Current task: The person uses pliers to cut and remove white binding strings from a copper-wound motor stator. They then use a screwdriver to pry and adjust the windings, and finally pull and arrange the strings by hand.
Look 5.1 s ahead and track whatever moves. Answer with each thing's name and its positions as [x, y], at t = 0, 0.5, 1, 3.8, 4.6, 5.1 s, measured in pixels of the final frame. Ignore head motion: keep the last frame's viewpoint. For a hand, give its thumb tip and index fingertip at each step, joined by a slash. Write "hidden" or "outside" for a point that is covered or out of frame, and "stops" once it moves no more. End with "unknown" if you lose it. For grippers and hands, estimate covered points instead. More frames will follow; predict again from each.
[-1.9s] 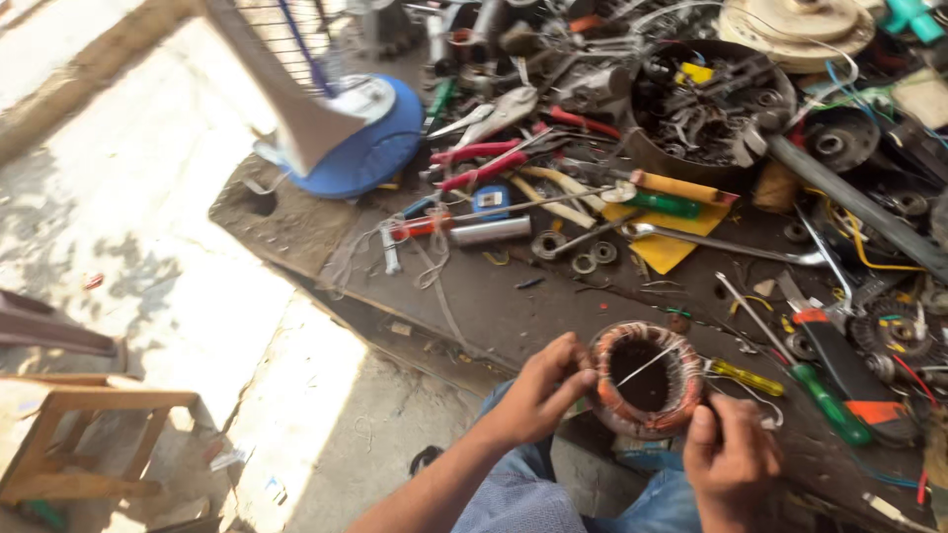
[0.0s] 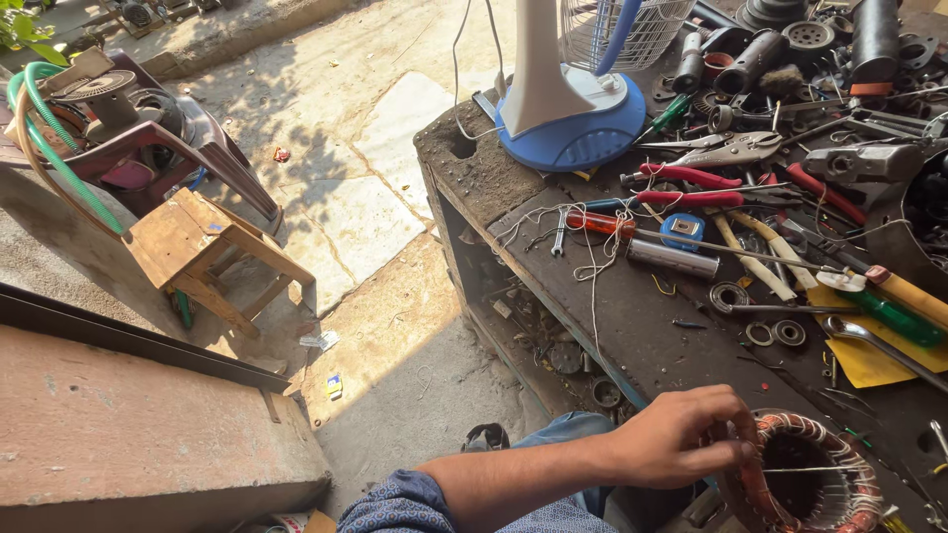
white binding string: [800, 469] [803, 469] [743, 375] [757, 374] [799, 436] [689, 411]
left hand: [741, 454]/[736, 441] [732, 524]/[756, 517] [915, 451]/outside [744, 459]/[727, 455] [819, 401]/[822, 374] [712, 324]/[709, 309]

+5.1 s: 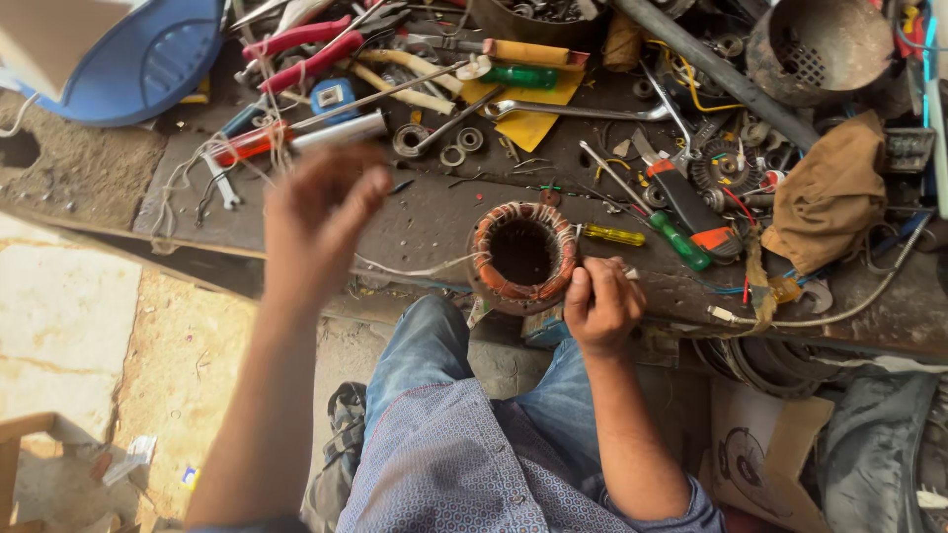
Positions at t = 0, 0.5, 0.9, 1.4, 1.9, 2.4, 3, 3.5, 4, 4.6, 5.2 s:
white binding string: [422, 269] [468, 255] [481, 250] [496, 244] [491, 248] [492, 255] [484, 256] [478, 256] [519, 234] [521, 249] [527, 250]
left hand: [382, 182]/[376, 169] [466, 279]/[469, 258] [478, 281]/[475, 273] [499, 258]/[490, 249] [487, 263]/[483, 251] [488, 269]/[489, 257] [494, 274]/[479, 253] [466, 262]/[463, 262] [460, 271]/[459, 265] [474, 291]/[466, 269] [478, 264]/[473, 260]
right hand: [581, 264]/[584, 260] [581, 273]/[584, 267] [590, 269]/[592, 270] [600, 258]/[599, 259] [599, 250]/[601, 257] [604, 261]/[604, 266] [598, 262]/[598, 265] [583, 261]/[586, 259] [545, 251]/[563, 234] [789, 275]/[773, 279] [585, 385]/[584, 389]

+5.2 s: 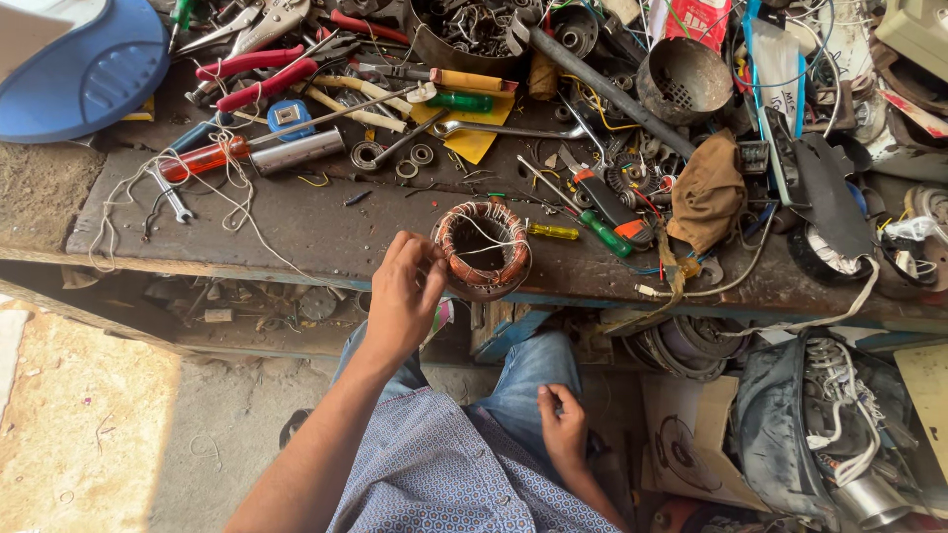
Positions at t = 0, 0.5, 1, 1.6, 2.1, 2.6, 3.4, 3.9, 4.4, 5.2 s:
white binding string: [483, 244] [479, 251] [477, 254] [475, 257] [476, 245] [336, 310] [406, 310] [432, 279] [443, 263] [448, 253]
left hand: [441, 260]/[435, 257] [454, 288]/[447, 269] [445, 283]/[427, 263] [438, 275]/[430, 263] [436, 330]/[433, 287] outside [383, 348]/[374, 312] [416, 277]/[409, 260] [436, 262]/[434, 254] [452, 260]/[442, 253]
right hand: [539, 376]/[537, 381] [513, 378]/[513, 385] [520, 385]/[521, 393] [520, 383]/[519, 389] [520, 380]/[519, 390] [516, 373]/[517, 381] [444, 276]/[439, 263] [450, 266]/[453, 245] [467, 241]/[469, 237] [578, 222]/[572, 226]

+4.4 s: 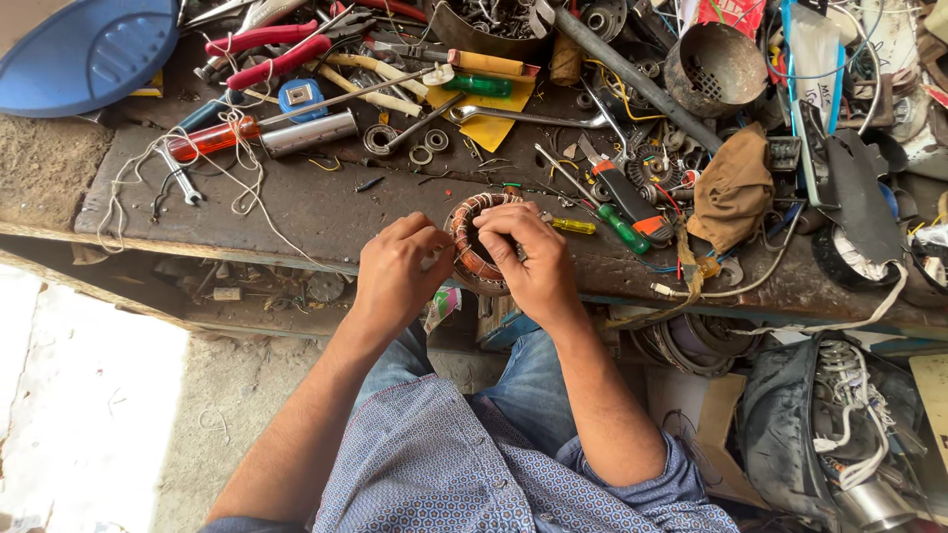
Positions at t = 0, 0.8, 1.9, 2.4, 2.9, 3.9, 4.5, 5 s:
copper-wound motor stator: [490, 240] [490, 240] [490, 240] [490, 240] [490, 240] [516, 237] stops
white binding string: [456, 255] [461, 245] [413, 295] [454, 247] [497, 273] [527, 261] [527, 283] [527, 289]
left hand: [448, 253]/[447, 245] [465, 252]/[455, 244] [369, 357]/[353, 310] [452, 260]/[446, 251] [579, 391]/[590, 366] [539, 280]/[473, 212] [481, 253]/[479, 244] [488, 253]/[477, 248]
right hand: [481, 234]/[484, 229] [595, 216]/[589, 220] [582, 215]/[582, 227] [584, 212]/[581, 225] [585, 209]/[581, 222] [526, 277]/[562, 212] [541, 260]/[564, 220] [599, 227]/[587, 216]

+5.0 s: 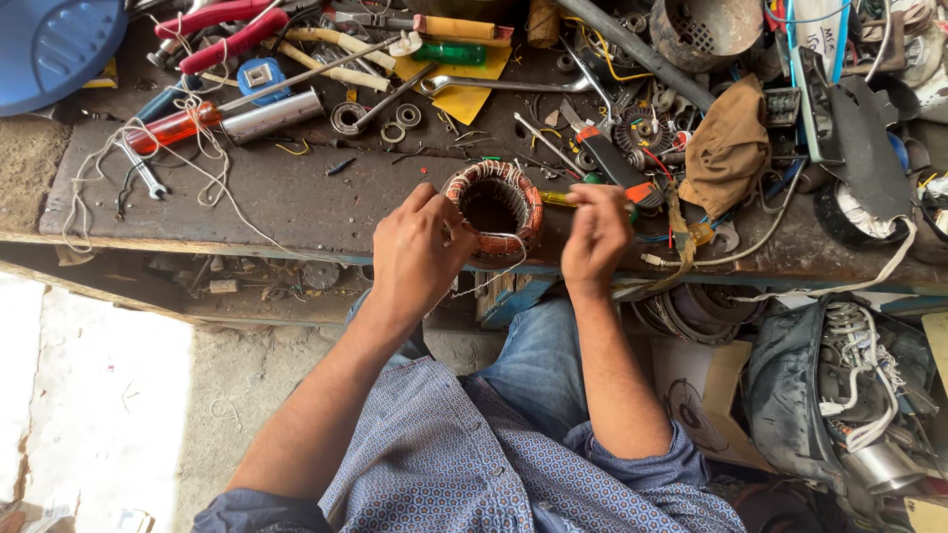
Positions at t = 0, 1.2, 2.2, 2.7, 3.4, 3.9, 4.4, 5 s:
white binding string: [508, 266] [503, 262] [615, 209] [476, 242] [449, 232] [460, 254] stops
small yellow-handled screwdriver: [555, 197] [536, 256] [782, 201] [710, 287] [655, 353] [570, 354] [513, 276] [501, 265]
left hand: [467, 232]/[455, 227] [479, 262]/[468, 195] [471, 268]/[441, 184] [466, 262]/[438, 192] [454, 243]/[438, 207] [328, 379]/[336, 377] [340, 357]/[339, 353] [412, 214]/[397, 192]
right hand: [580, 198]/[570, 186] [542, 262]/[548, 251] [821, 218]/[760, 238] outside/[905, 438] [669, 362]/[662, 368] [580, 367]/[575, 355] [512, 282]/[517, 257] [508, 281]/[512, 260]

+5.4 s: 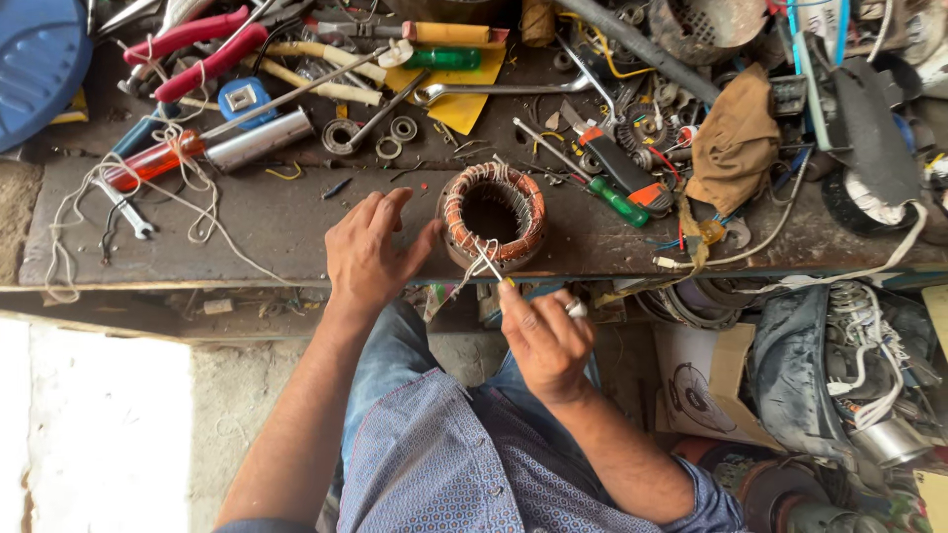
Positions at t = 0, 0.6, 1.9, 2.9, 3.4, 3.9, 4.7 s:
white binding string: [476, 266] [473, 262] [685, 217] [503, 261] [468, 270] [422, 290] [462, 259]
small yellow-handled screwdriver: [504, 280] [515, 280] [928, 226] [635, 347] [585, 344] [556, 309] [533, 318]
left hand: [439, 228]/[410, 191] [434, 230]/[413, 211] [424, 216]/[405, 221] [492, 257]/[493, 235] [421, 293]/[427, 300] [379, 402]/[366, 383] [471, 290]/[477, 196]
right hand: [510, 298]/[507, 279] [520, 285]/[512, 266] outside/[921, 277] [659, 358]/[644, 347] [608, 352]/[594, 342] [562, 321]/[561, 301] [524, 325]/[531, 305]

